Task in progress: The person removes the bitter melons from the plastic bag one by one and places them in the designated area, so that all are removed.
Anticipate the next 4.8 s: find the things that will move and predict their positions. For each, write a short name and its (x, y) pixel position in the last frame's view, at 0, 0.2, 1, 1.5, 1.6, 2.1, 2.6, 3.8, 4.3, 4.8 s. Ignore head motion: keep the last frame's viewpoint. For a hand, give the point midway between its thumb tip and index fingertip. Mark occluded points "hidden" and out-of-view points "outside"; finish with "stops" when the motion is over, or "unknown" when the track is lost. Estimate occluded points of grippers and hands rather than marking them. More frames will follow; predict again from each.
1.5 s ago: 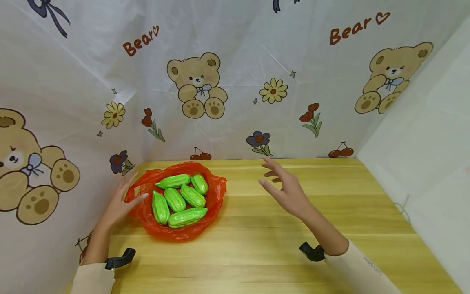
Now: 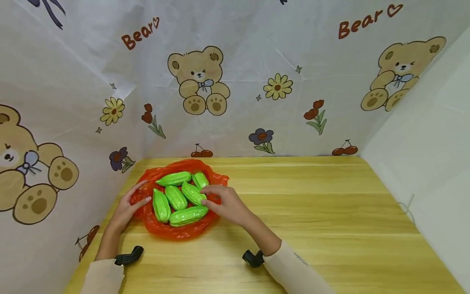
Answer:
right hand: (203, 199) (203, 200) (205, 206) (201, 206) (200, 207) (201, 210) (201, 215) (198, 214) (201, 209) (202, 206)

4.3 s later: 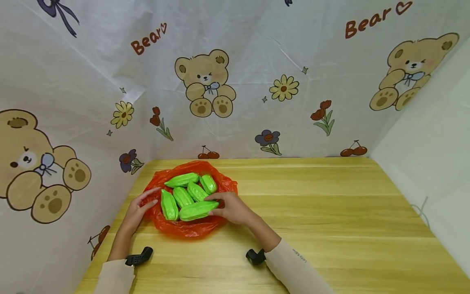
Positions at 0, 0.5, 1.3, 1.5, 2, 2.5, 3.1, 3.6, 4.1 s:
green bitter melon: (198, 211) (199, 209) (202, 204) (204, 200) (213, 193) (221, 185) (230, 180) (239, 174) (249, 170)
right hand: (208, 209) (209, 207) (214, 200) (217, 197) (224, 189) (234, 182) (242, 177) (252, 172) (262, 168)

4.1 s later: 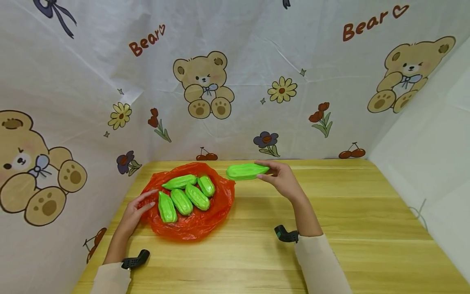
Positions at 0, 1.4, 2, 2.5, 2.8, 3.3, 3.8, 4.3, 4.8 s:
green bitter melon: (247, 171) (268, 179) (272, 182) stops
right hand: (260, 169) (279, 176) (283, 180) (283, 181) (284, 181) (287, 181) (290, 172) (279, 165) (261, 167)

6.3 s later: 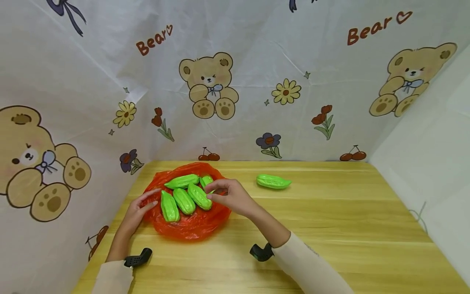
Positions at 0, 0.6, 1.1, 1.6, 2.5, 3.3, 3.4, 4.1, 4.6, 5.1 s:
green bitter melon: (200, 197) (200, 197) (200, 197) (200, 196) (199, 196) (200, 196) (200, 196) (198, 200) (204, 201) (212, 202)
right hand: (208, 195) (208, 196) (207, 198) (207, 201) (204, 201) (204, 200) (204, 199) (204, 201) (211, 201) (222, 203)

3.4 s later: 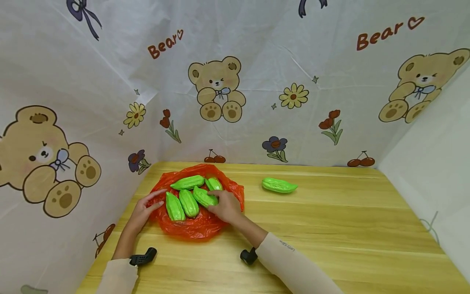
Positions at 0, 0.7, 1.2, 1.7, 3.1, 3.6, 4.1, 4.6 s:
green bitter melon: (205, 198) (204, 201) (210, 202) (218, 204) (270, 193) (284, 188) (297, 186) (307, 184)
right hand: (209, 201) (210, 202) (217, 203) (227, 205) (284, 194) (297, 187) (311, 185) (322, 183)

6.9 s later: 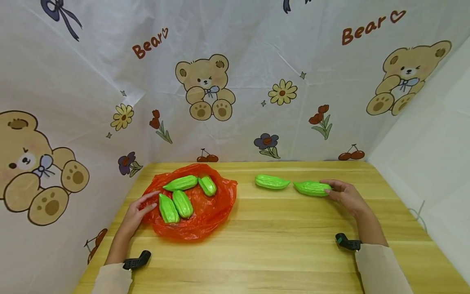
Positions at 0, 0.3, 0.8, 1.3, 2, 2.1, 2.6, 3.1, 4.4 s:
right hand: (327, 187) (327, 186) (328, 185) (335, 183) (341, 170) (338, 169) (319, 168) (302, 172) (239, 195)

